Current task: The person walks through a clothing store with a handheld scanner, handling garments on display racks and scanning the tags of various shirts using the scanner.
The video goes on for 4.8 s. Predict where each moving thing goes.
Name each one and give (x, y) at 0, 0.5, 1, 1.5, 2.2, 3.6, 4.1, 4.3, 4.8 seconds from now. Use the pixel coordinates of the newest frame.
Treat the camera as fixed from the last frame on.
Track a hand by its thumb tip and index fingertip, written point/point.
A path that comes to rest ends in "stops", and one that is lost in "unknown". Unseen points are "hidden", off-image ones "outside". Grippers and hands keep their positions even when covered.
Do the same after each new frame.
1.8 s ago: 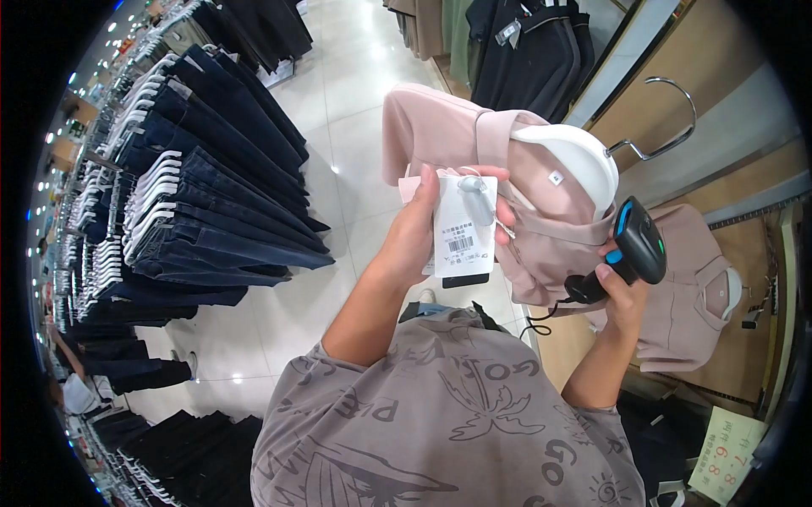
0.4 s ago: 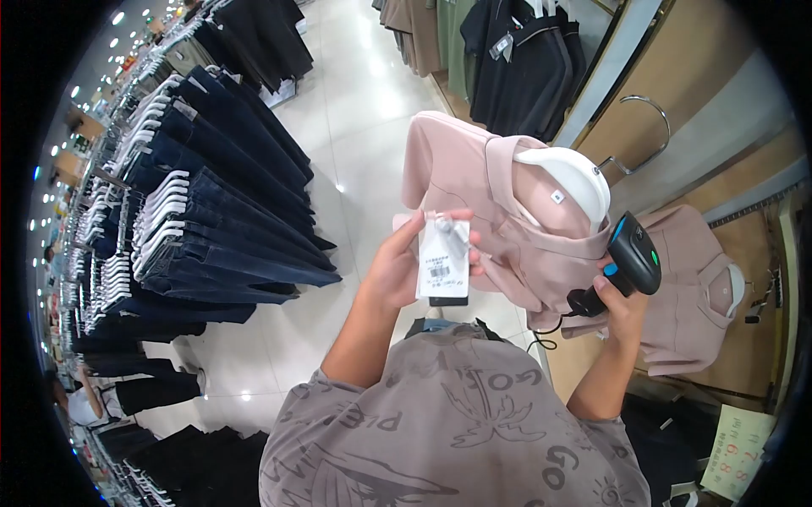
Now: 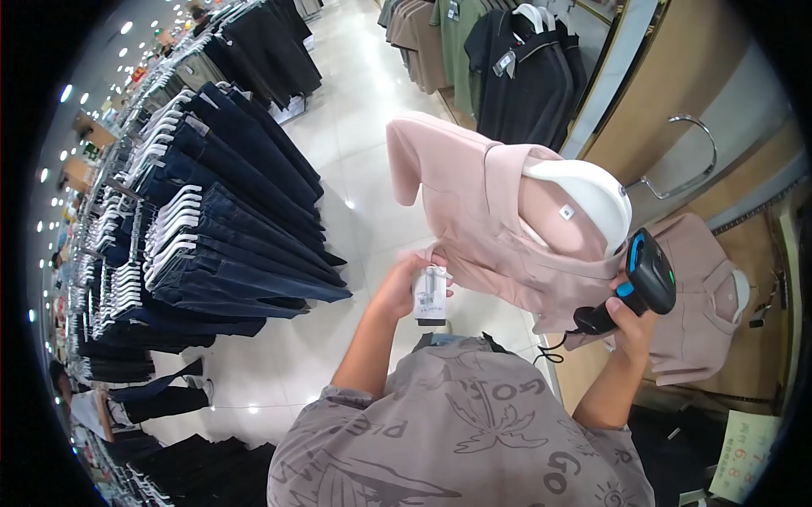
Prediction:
black handheld barcode scanner: (646, 275) (587, 338) (590, 344) (617, 334) (606, 253) (510, 209) (622, 223) (614, 240) (522, 288)
pink polo shirt on white hanger: (507, 234) (430, 262) (433, 272) (419, 278) (492, 237) (426, 251) (492, 232) (482, 214) (428, 256)
left hand: (426, 263)/(443, 263) (406, 211)/(422, 204) (399, 209)/(417, 199) (378, 215)/(397, 207) (385, 206)/(433, 214) (369, 215)/(390, 227) (413, 186)/(429, 205) (424, 181)/(434, 197) (432, 210)/(431, 210)
right hand: (612, 306)/(623, 265) (568, 375)/(562, 323) (565, 379)/(566, 334) (585, 366)/(589, 323) (577, 283)/(586, 253) (502, 251)/(496, 227) (592, 231)/(602, 215) (586, 253)/(592, 238) (511, 320)/(513, 290)

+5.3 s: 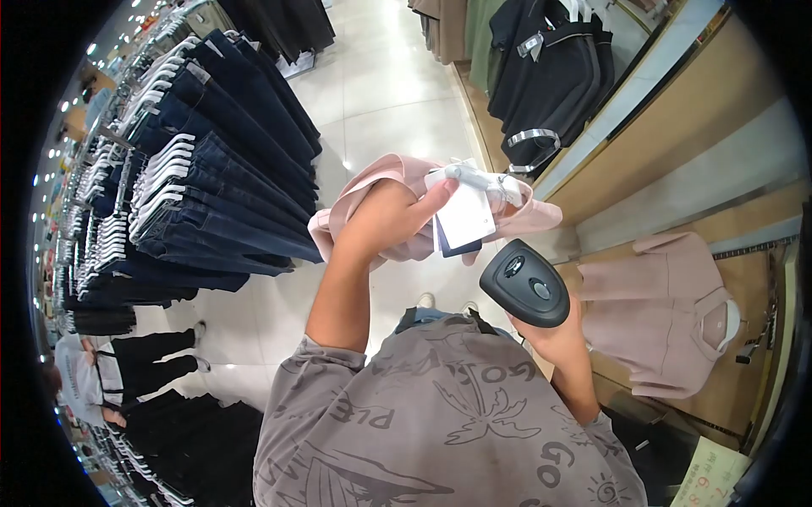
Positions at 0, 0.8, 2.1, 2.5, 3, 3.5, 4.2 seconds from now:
black handheld barcode scanner: (525, 284) (546, 293) (594, 327) (639, 341) (683, 405) (689, 403) (687, 397)
pink polo shirt on white hanger: (425, 222) (474, 245) (534, 242) (608, 283) (678, 352) (682, 360) (684, 345)
left hand: (451, 187)/(442, 183) (444, 181)/(453, 192) (512, 220)/(522, 192) (590, 257)/(590, 230) (681, 326)/(690, 305) (691, 338)/(698, 324) (694, 315)/(706, 305)
right hand: (512, 317)/(520, 282) (534, 315)/(541, 274) (562, 346)/(589, 301) (616, 356)/(637, 324) (667, 409)/(685, 395) (674, 411)/(684, 403) (675, 398)/(694, 390)

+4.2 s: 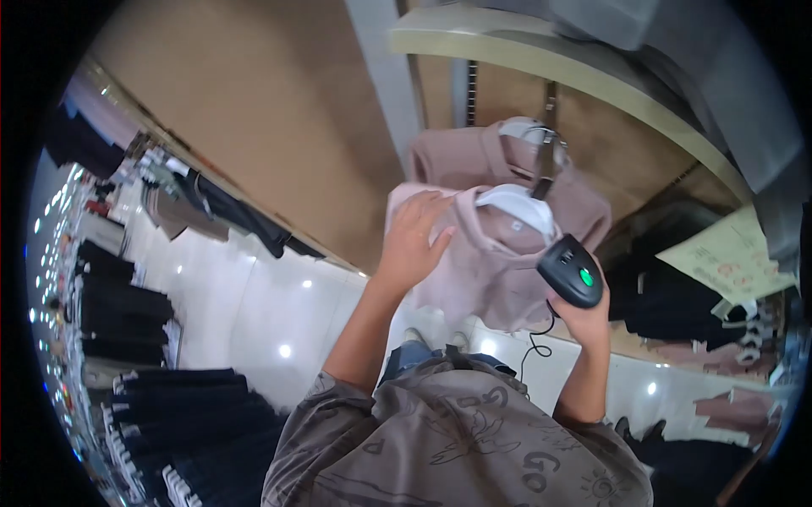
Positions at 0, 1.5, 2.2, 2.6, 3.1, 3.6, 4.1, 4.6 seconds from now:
black handheld barcode scanner: (571, 271) (199, 319) (164, 271) (168, 264) (144, 271) (137, 262) (129, 239) (139, 211)
pink polo shirt on white hanger: (482, 260) (224, 209) (224, 209) (224, 209) (224, 209) hidden hidden hidden
left hand: (451, 227)/(449, 202) (228, 368)/(231, 363) (181, 303)/(185, 302) (179, 289)/(183, 288) (154, 271)/(157, 270) (149, 291)/(151, 295) (136, 274)/(138, 274) (170, 321)/(172, 323)
right hand: (553, 296)/(572, 254) (206, 340)/(202, 329) (167, 282)/(166, 276) (169, 271)/(170, 267) (142, 277)/(147, 271) (137, 267)/(138, 262) (128, 244)/(131, 242) (137, 218)/(140, 215)

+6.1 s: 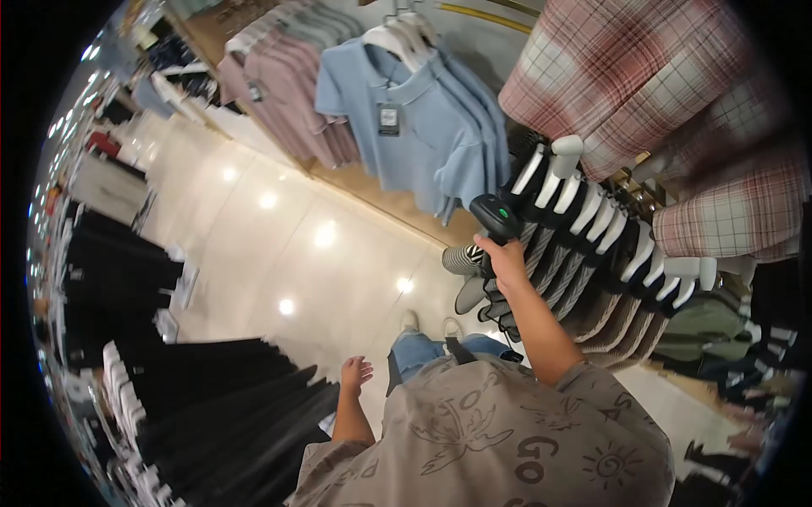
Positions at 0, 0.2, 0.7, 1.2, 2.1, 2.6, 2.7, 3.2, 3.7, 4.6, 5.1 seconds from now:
black handheld barcode scanner: (495, 219) (494, 211) (499, 215) (511, 225) (518, 359) (543, 353) (548, 341) (534, 307) (506, 321) (496, 345) (466, 378)
black and white striped polo shirt on hanger: (466, 257) (466, 257) (469, 255) (478, 246) (481, 269) (457, 254) (447, 250) (422, 236) (403, 235) (408, 239) (397, 258)
left hand: (361, 357)/(364, 357) (357, 331)/(360, 333) (351, 281)/(353, 283) (349, 288)/(352, 291) (423, 224)/(423, 206) (406, 280)/(418, 265) (394, 288)/(400, 279) (316, 208)/(342, 207) (312, 210)/(337, 206) (363, 276)/(369, 256) (368, 264)/(372, 257)
right hand: (477, 239)/(487, 224) (476, 228)/(487, 217) (481, 230)/(497, 227) (490, 239)/(511, 240) (488, 376)/(517, 348) (496, 365)/(531, 327) (498, 352)/(528, 316) (493, 325)/(512, 295) (464, 332)/(485, 310) (447, 348)/(458, 321) (433, 346)/(442, 336)

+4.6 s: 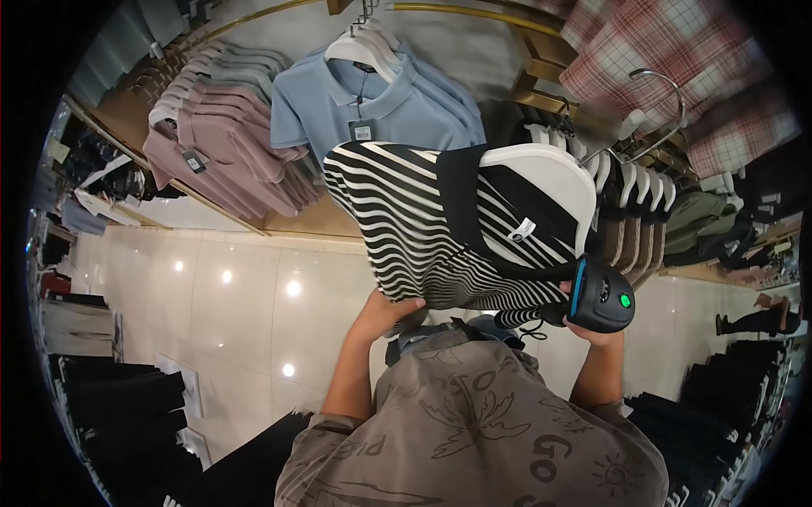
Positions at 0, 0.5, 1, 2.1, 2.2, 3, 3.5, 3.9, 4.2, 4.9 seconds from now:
black handheld barcode scanner: (601, 297) (595, 335) (553, 347) (553, 323) (555, 321) (549, 320) (545, 320) (540, 320) (537, 282) (532, 255)
black and white striped polo shirt on hanger: (444, 247) (431, 271) (402, 283) (388, 289) (389, 288) (387, 295) (381, 308) (379, 307) (378, 303) (380, 287)
left hand: (419, 302)/(411, 281) (396, 291)/(394, 282) (389, 285)/(394, 280) (384, 281)/(390, 277) (385, 280)/(391, 276) (413, 263)/(420, 260) (438, 225)/(463, 228) (464, 219)/(484, 232) (430, 230)/(479, 222) (389, 244)/(444, 220)
right hand: (561, 322)/(561, 294) (552, 326)/(558, 313) (551, 369)/(538, 337) (545, 366)/(529, 304) (544, 364)/(532, 300) (535, 357)/(534, 312) (530, 355)/(529, 316) (528, 352)/(521, 312) (516, 321)/(512, 279) (516, 301)/(508, 269)

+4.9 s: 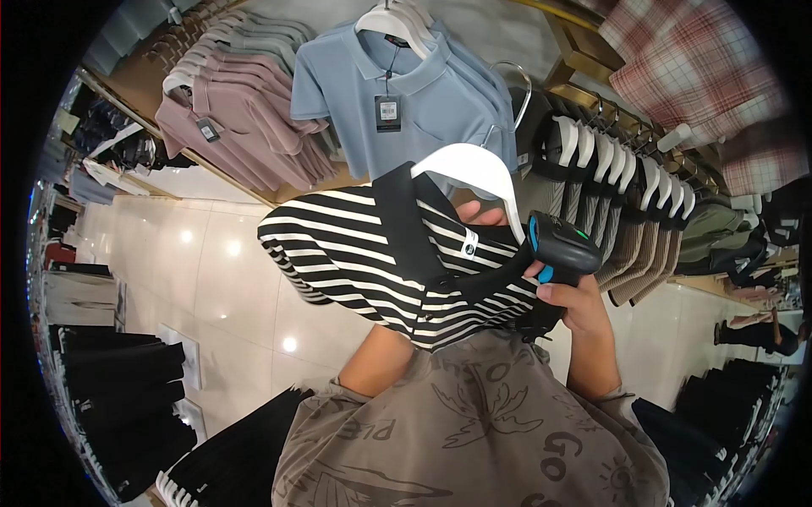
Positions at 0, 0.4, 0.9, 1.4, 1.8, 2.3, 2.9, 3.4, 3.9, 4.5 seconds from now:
black handheld barcode scanner: (562, 248) (559, 254) (550, 267) (604, 307) (613, 331) (624, 352) (627, 366) (632, 371) (628, 364) (621, 353)
black and white striped polo shirt on hanger: (403, 269) (397, 274) (398, 295) (470, 328) (493, 365) (515, 394) (535, 405) (540, 405) (522, 396) (504, 374)
left hand: (418, 224)/(477, 204) (413, 232)/(472, 209) (417, 264)/(449, 263) (499, 292)/(515, 304) (526, 330)/(546, 338) (544, 363)/(562, 362) (562, 381)/(592, 368) (574, 386)/(591, 377) (560, 364)/(576, 365) (538, 328)/(575, 331)
right hand: (541, 295)/(536, 260) (538, 300)/(530, 265) (536, 314)/(526, 290) (589, 347)/(583, 326) (597, 368)/(592, 349) (609, 388)/(603, 368) (613, 399)/(607, 376) (615, 403)/(613, 378) (610, 398)/(607, 371) (599, 384)/(601, 353)

